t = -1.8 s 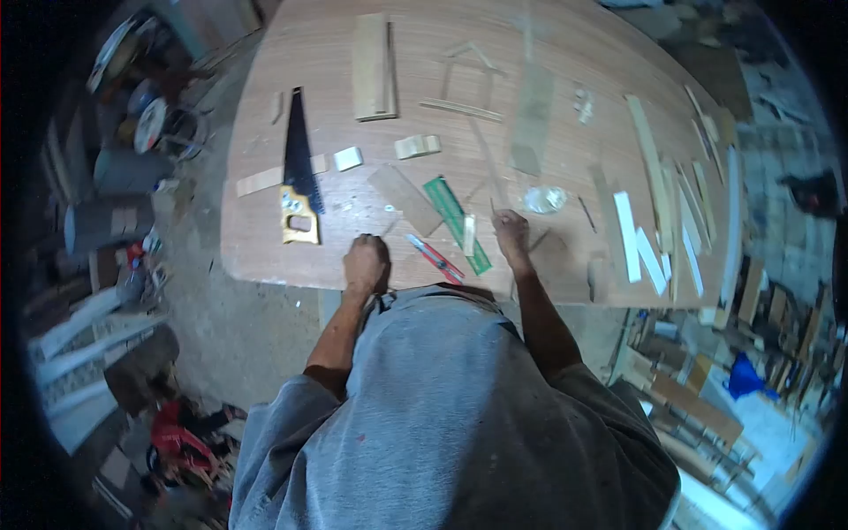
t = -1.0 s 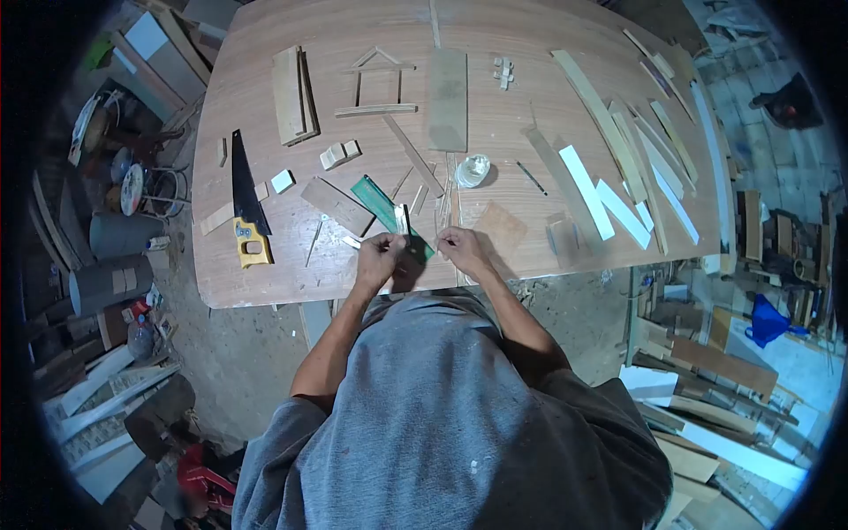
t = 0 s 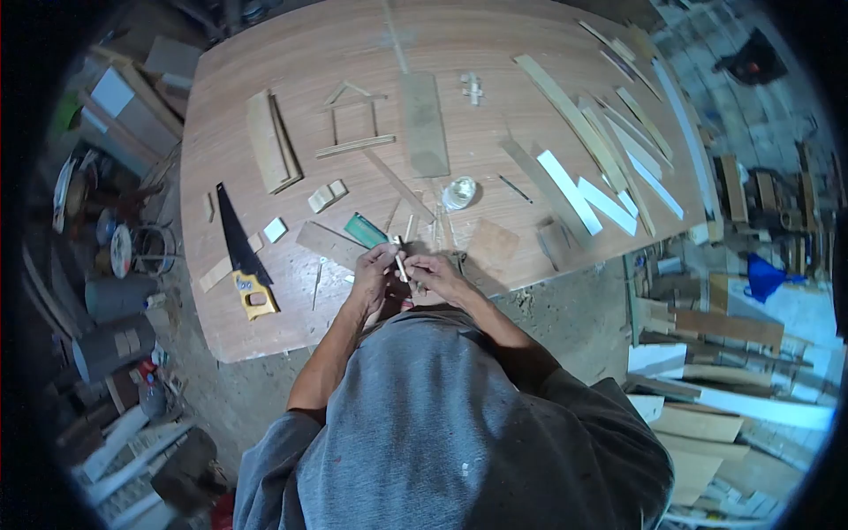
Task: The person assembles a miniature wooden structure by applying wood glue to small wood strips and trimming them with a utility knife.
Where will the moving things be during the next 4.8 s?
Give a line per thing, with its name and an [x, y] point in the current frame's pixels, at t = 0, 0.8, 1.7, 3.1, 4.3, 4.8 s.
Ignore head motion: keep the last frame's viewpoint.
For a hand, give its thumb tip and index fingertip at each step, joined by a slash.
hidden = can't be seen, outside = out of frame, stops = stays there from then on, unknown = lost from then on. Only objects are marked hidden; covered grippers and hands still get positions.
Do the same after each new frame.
small thin wood strip: [400, 262] [447, 229] [469, 237] [433, 256] [420, 247] [436, 241]
wooden sanding block: [554, 244] [554, 242] [501, 213] [471, 244] [456, 239] [471, 222]
left hand: [394, 248]/[399, 251] [447, 246]/[446, 232] [462, 251]/[469, 239] [445, 270]/[451, 258] [435, 265]/[437, 243] [439, 260]/[436, 238]
right hand: [409, 270]/[404, 268] [542, 260]/[563, 234] [498, 252]/[486, 228] [482, 265]/[463, 240] [468, 271]/[452, 237] [482, 245]/[474, 207]

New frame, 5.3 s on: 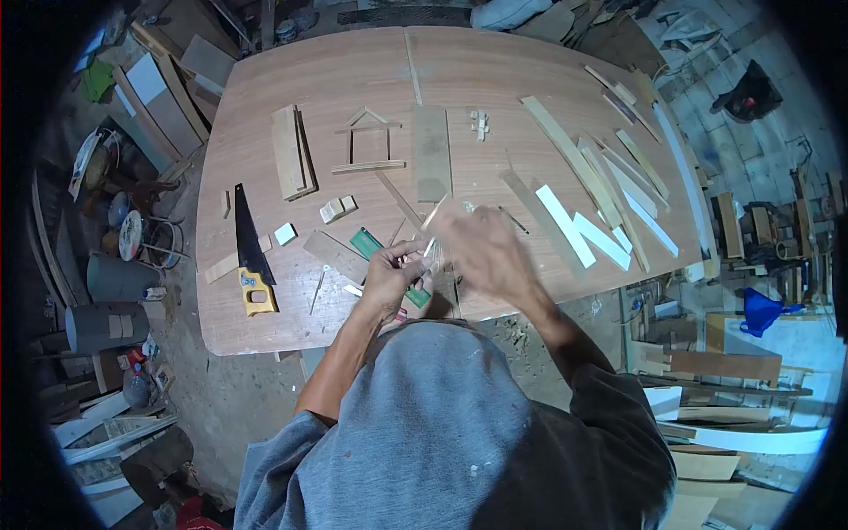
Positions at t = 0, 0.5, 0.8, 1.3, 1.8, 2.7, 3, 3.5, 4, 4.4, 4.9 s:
small thin wood strip: [428, 246] [433, 238] [435, 243] [426, 247] [418, 240] [412, 242] [417, 248] [414, 246] [404, 249] stops
wooden sanding block: [457, 228] [499, 197] [459, 238] [442, 242] [445, 245] [432, 246] [427, 240] [430, 231] [419, 244] stops
left hand: [430, 261]/[429, 247] [429, 261]/[432, 245] [431, 250]/[436, 242] [425, 251]/[425, 245] [417, 245]/[420, 239] [410, 244]/[415, 237] [413, 253]/[416, 246] [411, 251]/[415, 243] [405, 252]/[409, 245] stops
right hand: [458, 263]/[445, 233] [492, 216]/[494, 181] [458, 245]/[452, 210] [438, 239]/[438, 220] [445, 237]/[440, 223] [430, 240]/[431, 218] [424, 238]/[432, 218] [428, 231]/[427, 217] [416, 238]/[415, 240] [409, 231]/[407, 226] [409, 240]/[409, 229]

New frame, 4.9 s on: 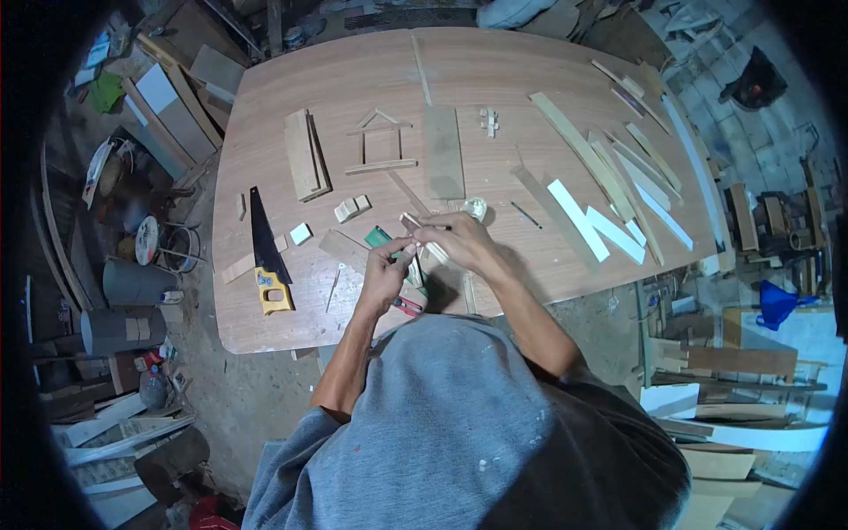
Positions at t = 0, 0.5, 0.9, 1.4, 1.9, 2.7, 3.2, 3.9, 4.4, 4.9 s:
wooden sanding block: [425, 237] [430, 229] [448, 208] [437, 216] [431, 233] [443, 227] [441, 228] [441, 240] [452, 219] [472, 196]
left hand: [417, 246]/[423, 243] [412, 246]/[418, 241] [400, 239]/[411, 233] [408, 254]/[415, 230] [408, 262]/[418, 240] [415, 263]/[423, 247] [416, 261]/[421, 244] [419, 271]/[427, 245] stops
right hand: [420, 234]/[421, 224] [426, 226]/[427, 227] [444, 207]/[445, 185] [443, 245]/[425, 214] [439, 263]/[423, 232] [453, 257]/[436, 226] [452, 256]/[435, 224] [454, 269]/[433, 241] [465, 248]/[447, 214] [478, 227]/[469, 195]

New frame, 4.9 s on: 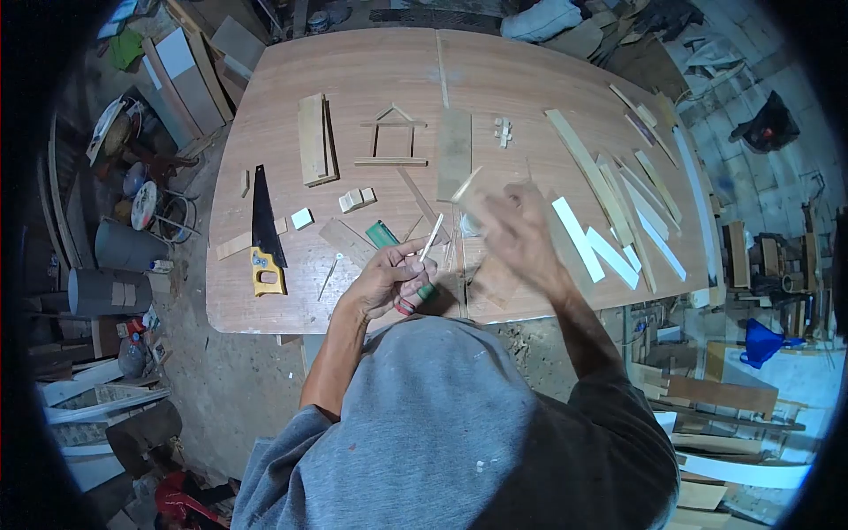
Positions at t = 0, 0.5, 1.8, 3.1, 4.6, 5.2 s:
small thin wood strip: [432, 236] [428, 247] [419, 256] [435, 239] [430, 241] [400, 238]
wooden sanding block: [486, 203] [458, 224] [451, 233] [472, 215] [457, 244] [498, 276]
left hand: [425, 267]/[436, 242] [428, 266]/[433, 238] [421, 266]/[437, 239] [428, 261]/[434, 244] [424, 248]/[422, 237] [403, 240]/[408, 231]
right hand: [487, 234]/[483, 201] [460, 258]/[448, 228] [459, 262]/[440, 232] [473, 238]/[469, 209] [458, 246]/[448, 221] [490, 288]/[495, 262]

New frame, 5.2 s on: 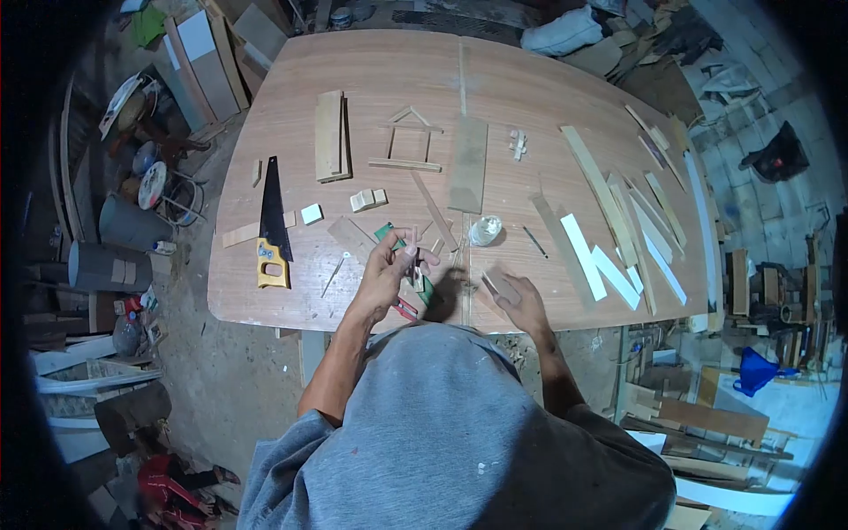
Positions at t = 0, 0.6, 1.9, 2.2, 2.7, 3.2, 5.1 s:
small thin wood strip: [413, 244] [417, 264] [394, 196] [387, 198] [386, 197] [387, 199] [396, 219]
left hand: [416, 246]/[421, 237] [404, 251]/[398, 237] [372, 204]/[368, 184] [376, 206]/[373, 187] [376, 204]/[375, 188] [373, 210]/[368, 183] [392, 220]/[393, 221]
right hand: [495, 299]/[502, 274] [432, 280]/[427, 274] [392, 206]/[396, 205] [387, 209]/[390, 206] [388, 206]/[390, 204] [388, 205]/[391, 201] [538, 239]/[545, 230]

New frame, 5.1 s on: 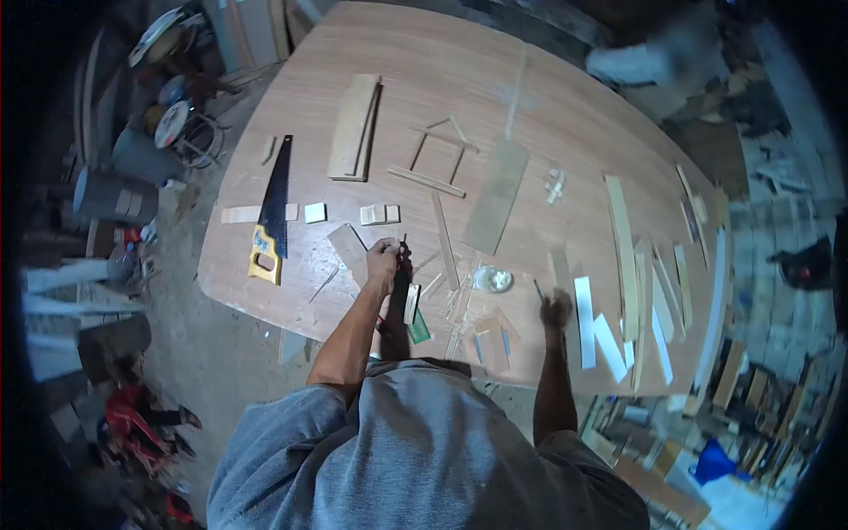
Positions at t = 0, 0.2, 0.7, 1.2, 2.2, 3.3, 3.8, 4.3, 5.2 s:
small thin wood strip: [403, 241] [399, 238] [402, 221] [405, 224] [401, 224] [400, 218] [400, 217] [397, 219] [405, 225]
dark pencil: [539, 290] [535, 293] [516, 179] [426, 206] [412, 209] [409, 213] [409, 213] [405, 214] hidden
left hand: [398, 241]/[399, 242] [395, 241]/[399, 241] [401, 227]/[406, 227] [403, 226]/[408, 227] [391, 229]/[384, 205] [391, 225]/[394, 209] stops
right hand: [545, 294]/[556, 287] [540, 301]/[542, 296] [522, 193]/[518, 186] [436, 217]/[437, 214] [404, 217]/[402, 215] [402, 215]/[403, 213] [402, 216]/[403, 214] [403, 222]/[407, 216] [407, 215]/[403, 221]

